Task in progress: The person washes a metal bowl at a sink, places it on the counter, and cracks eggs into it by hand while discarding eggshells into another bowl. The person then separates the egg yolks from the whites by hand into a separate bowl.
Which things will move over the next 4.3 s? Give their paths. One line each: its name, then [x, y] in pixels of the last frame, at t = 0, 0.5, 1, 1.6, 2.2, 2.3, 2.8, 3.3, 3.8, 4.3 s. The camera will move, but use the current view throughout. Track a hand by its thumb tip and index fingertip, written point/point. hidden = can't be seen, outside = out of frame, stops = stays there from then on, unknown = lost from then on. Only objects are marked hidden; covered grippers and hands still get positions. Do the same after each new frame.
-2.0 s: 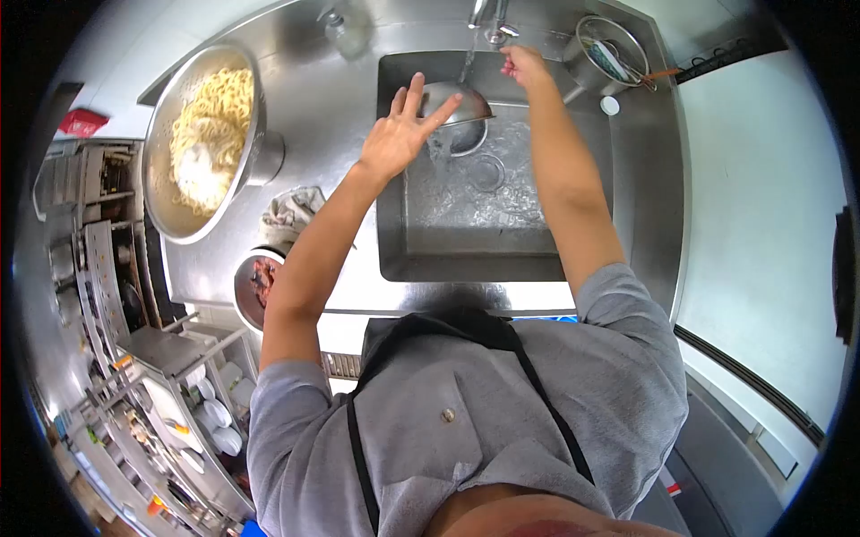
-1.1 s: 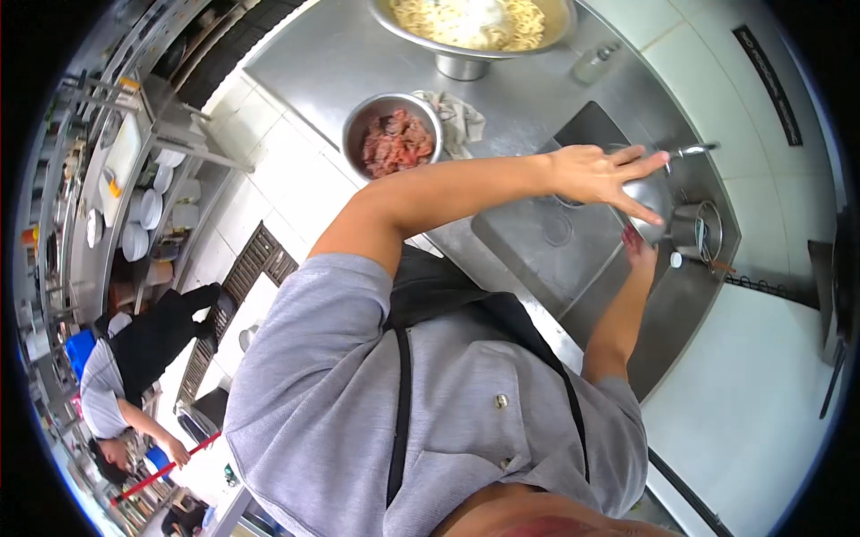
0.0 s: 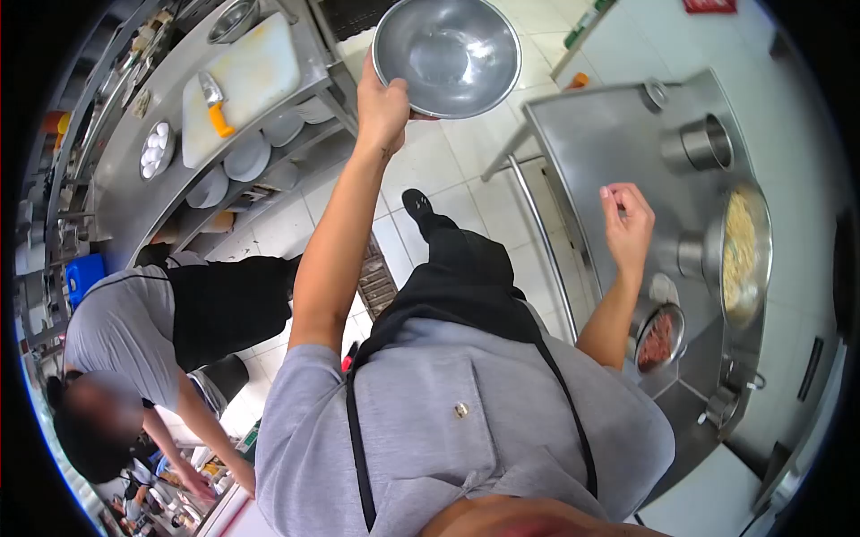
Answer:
steel mixing bowl: [446, 54] [218, 22] [153, 93] [185, 83] stops
knife with yellow handle: [215, 106] [215, 106] [236, 90] [258, 55] [299, 62] stops
steel bowl of white eggs: [157, 149] [157, 149] [157, 149] [161, 154] [158, 153] [154, 151] [168, 151] [162, 160] [150, 165] [150, 166]
small steel bowl: [231, 17] [231, 17] [231, 17] [231, 17] [231, 17] [235, 23] [202, 66] [175, 60] [175, 60] hidden
wide shallow steel bowl: [235, 21] [235, 21] [235, 21] [235, 21] [235, 21] [235, 21] [235, 21] [238, 13] [201, 49] [204, 49]
left hand: [405, 88]/[389, 44] [214, 54]/[207, 26] [154, 119]/[149, 116] [143, 178]/[145, 178] [145, 178]/[145, 175] [142, 178]/[141, 175] [153, 178]/[152, 176] [150, 185]/[152, 182] [143, 187]/[144, 188] [144, 192]/[142, 196]
right hand: [607, 189]/[609, 193] outside [227, 109]/[228, 90] [226, 63]/[233, 54] [239, 11]/[246, 8] [245, 8]/[253, 3] [196, 36]/[201, 33] [235, 37]/[231, 31] [202, 62]/[199, 57] [198, 64]/[198, 62]

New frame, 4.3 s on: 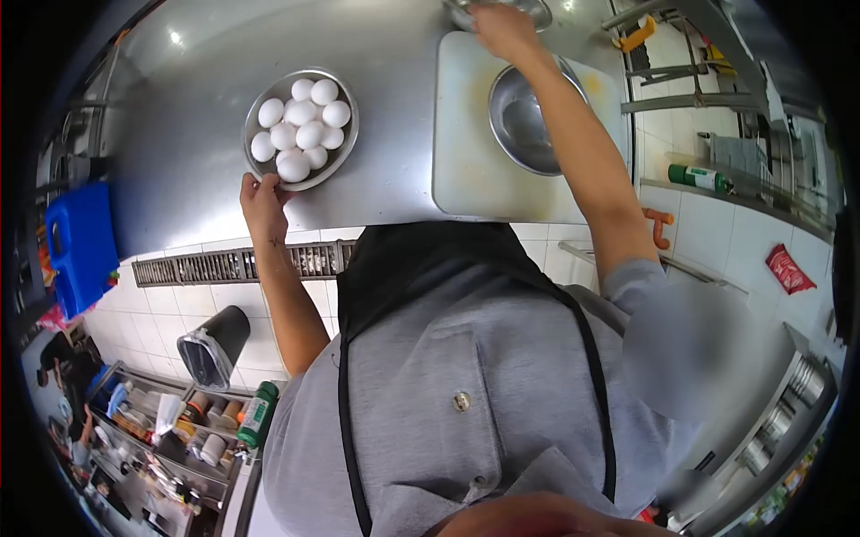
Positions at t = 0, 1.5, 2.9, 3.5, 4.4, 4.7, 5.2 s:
steel mixing bowl: [535, 117] [490, 148] [514, 157] [506, 161] stops
steel bowl of white eggs: [300, 129] [314, 139] [310, 141] [313, 141] [354, 158] stops
wide shallow steel bowl: [500, 12] hidden [508, 66] stops
white egg: hidden hidden hidden hidden [556, 214] [563, 202] [518, 148]
left hand: [275, 175]/[268, 179] [267, 168]/[263, 166] [262, 160]/[254, 150] [266, 167]/[255, 145] [284, 186]/[257, 170] [418, 161]/[418, 138] [518, 164]/[532, 136]
right hand: [484, 28]/[480, 22] [545, 161]/[551, 147] [559, 164]/[564, 163] [320, 134]/[313, 123] [546, 217]/[573, 210] [582, 205]/[567, 187] [542, 133]/[521, 135]

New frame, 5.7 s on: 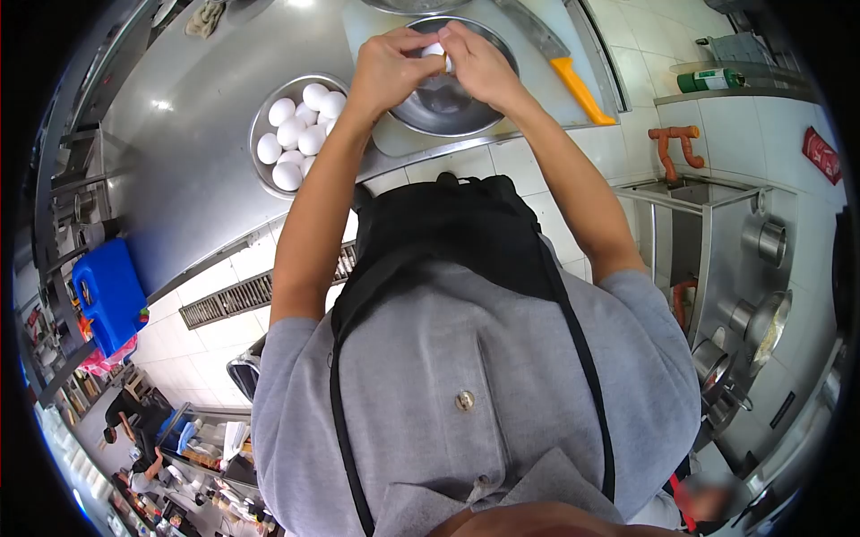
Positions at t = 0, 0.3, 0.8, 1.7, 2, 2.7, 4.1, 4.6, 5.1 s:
steel mixing bowl: [447, 81] [447, 81] [447, 81] [447, 81] [447, 81] [459, 77] [211, 258] [185, 367] [154, 386]
left hand: [432, 64]/[437, 41] [417, 67]/[429, 40] [402, 34]/outside [282, 111]/[264, 94] [330, 148]/[329, 115] [320, 151]/[307, 126] [279, 328]/[275, 327] [227, 380]/[226, 379] [263, 390]/[266, 390]
right hand: [444, 33]/[445, 49] [434, 43]/[439, 44] outside outside outside [522, 72]/[527, 66] [221, 219]/[215, 212] [171, 352]/[169, 350] [144, 378]/[143, 376]

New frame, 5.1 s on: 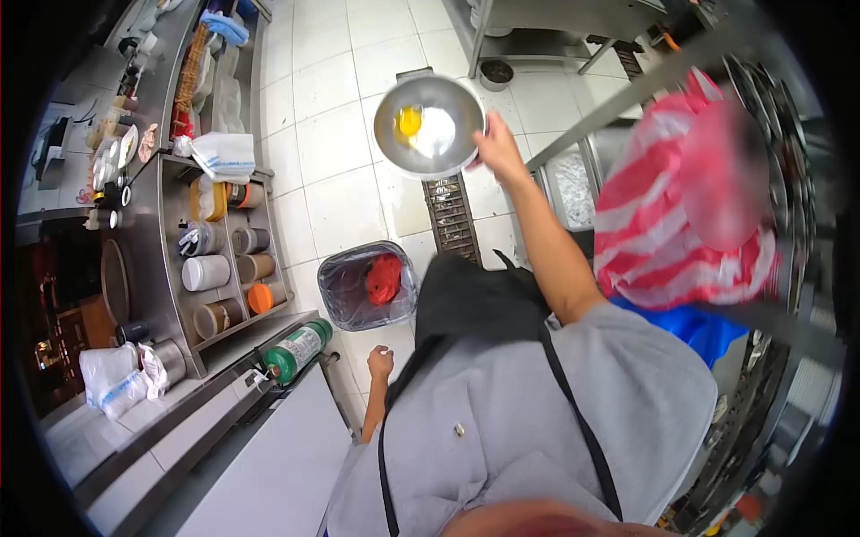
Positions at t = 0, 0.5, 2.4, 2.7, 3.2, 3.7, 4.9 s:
steel mixing bowl: [429, 126] outside hidden hidden hidden hidden [373, 8]
left hand: [390, 349]/[386, 346] [339, 170]/[342, 174] outside outside outside outside outside
right hand: [474, 135]/[476, 128] outside unknown

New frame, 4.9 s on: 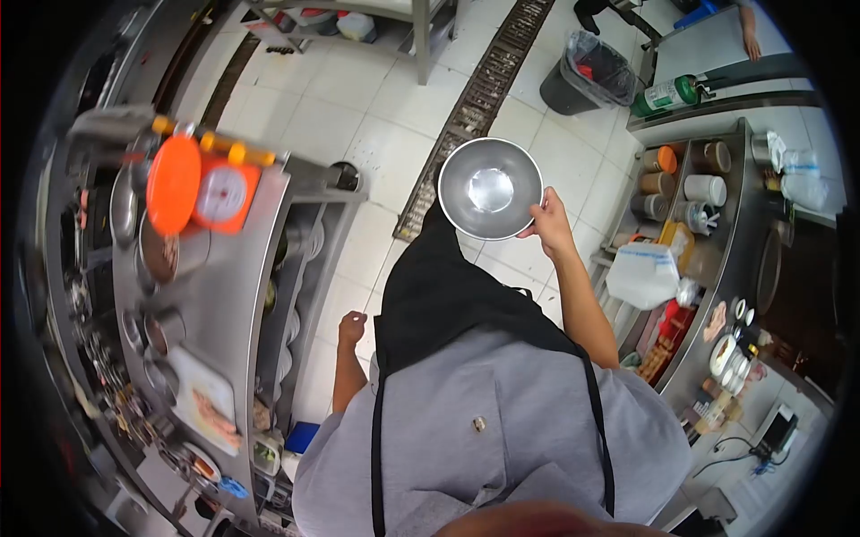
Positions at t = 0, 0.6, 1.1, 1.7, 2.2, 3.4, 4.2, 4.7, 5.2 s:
steel mixing bowl: [490, 188] outside outside outside stops
left hand: [365, 311]/[362, 310] [413, 47]/[405, 51] outside outside outside unknown
right hand: [529, 206]/[536, 204] [587, 0]/[592, 1] outside unknown

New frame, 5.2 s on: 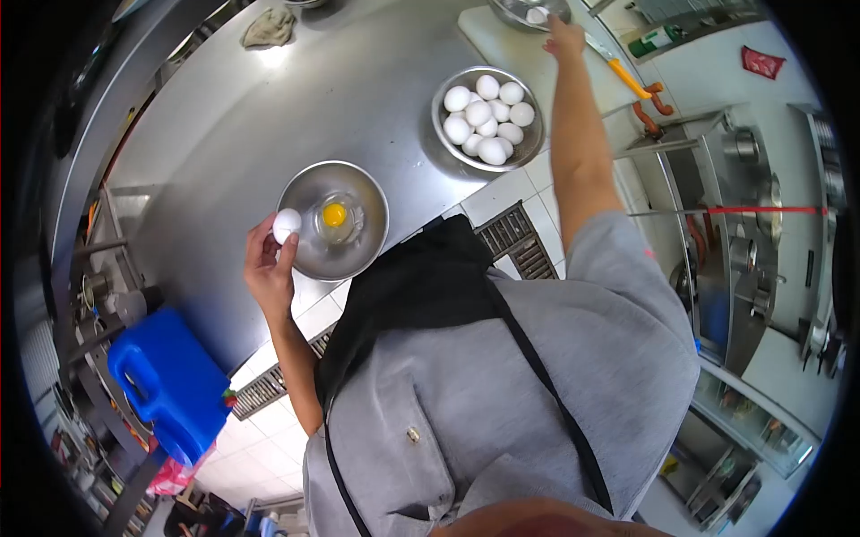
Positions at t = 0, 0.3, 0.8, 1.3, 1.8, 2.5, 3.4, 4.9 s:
wide shallow steel bowl: [529, 9] [503, 18] [318, 166] stops
white egg: [537, 16] [514, 11] [416, 50] [305, 125] hidden hidden hidden hidden
white egg: [286, 224] [288, 206] [327, 123] [319, 144] [319, 144] hidden hidden hidden
white egg: hidden hidden hidden [479, 117] [451, 214] [329, 229] [311, 238] [301, 259]
left hand: [294, 235]/[277, 214] [297, 215]/[279, 195] [334, 129]/[330, 106] [269, 197]/[255, 184] [256, 228]/[243, 218] [335, 241]/[327, 213] [316, 246]/[310, 222] [299, 267]/[294, 241]
right hand: [543, 17]/[552, 25] [521, 20]/[522, 16] [425, 67]/[416, 55] [472, 127]/[471, 104] [436, 217]/[456, 192] [328, 197]/[335, 207] [301, 217]/[317, 223] [288, 239]/[300, 241]

